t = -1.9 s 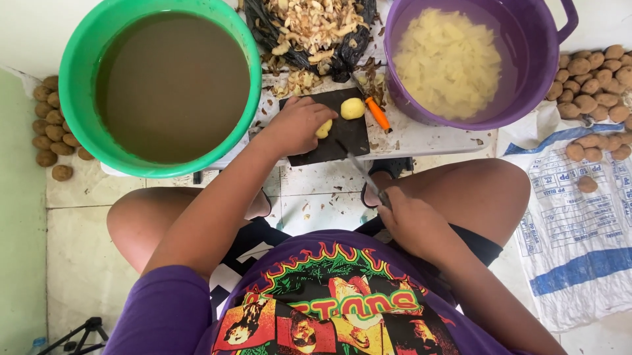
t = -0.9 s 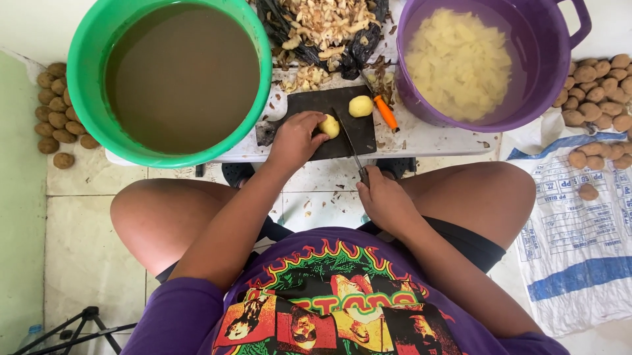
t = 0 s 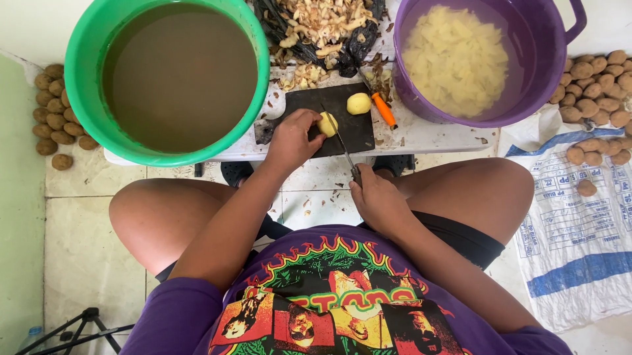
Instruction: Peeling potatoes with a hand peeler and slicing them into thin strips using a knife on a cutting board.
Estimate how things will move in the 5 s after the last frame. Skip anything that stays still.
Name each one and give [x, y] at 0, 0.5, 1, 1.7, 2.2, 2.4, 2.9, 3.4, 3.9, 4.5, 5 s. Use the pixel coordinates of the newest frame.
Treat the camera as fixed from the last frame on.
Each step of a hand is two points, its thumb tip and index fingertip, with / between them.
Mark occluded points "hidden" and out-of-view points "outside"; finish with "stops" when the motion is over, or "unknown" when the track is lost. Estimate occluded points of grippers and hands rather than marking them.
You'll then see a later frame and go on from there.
kitchen knife with dark handle: [344, 147] [344, 147] [343, 152] [349, 147] [344, 157] [344, 155] [334, 148] [335, 149] [335, 151] [338, 158] [346, 163]
peeled yellow potato: [327, 124] [328, 124] [327, 124] [319, 120] [315, 124] [312, 126] [317, 128] stops
right hand: [354, 181]/[361, 167] [354, 180]/[362, 173] [349, 181]/[362, 181] [359, 177]/[369, 173] [355, 188]/[365, 182] [355, 185]/[364, 180] [347, 182]/[352, 174] [348, 185]/[353, 177] [349, 186]/[354, 178] [351, 191]/[357, 186] [359, 196]/[365, 191]

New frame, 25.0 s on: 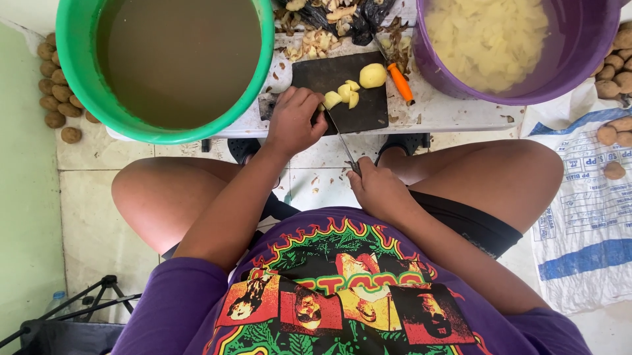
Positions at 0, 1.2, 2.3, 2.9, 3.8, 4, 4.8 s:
kitchen knife with dark handle: [342, 139] [351, 128] [362, 139] [355, 137] [348, 143] stops
right hand: [352, 172]/[362, 172] [371, 174]/[383, 157] [365, 162]/[375, 156] [361, 166]/[369, 159] [359, 173]/[362, 166] stops

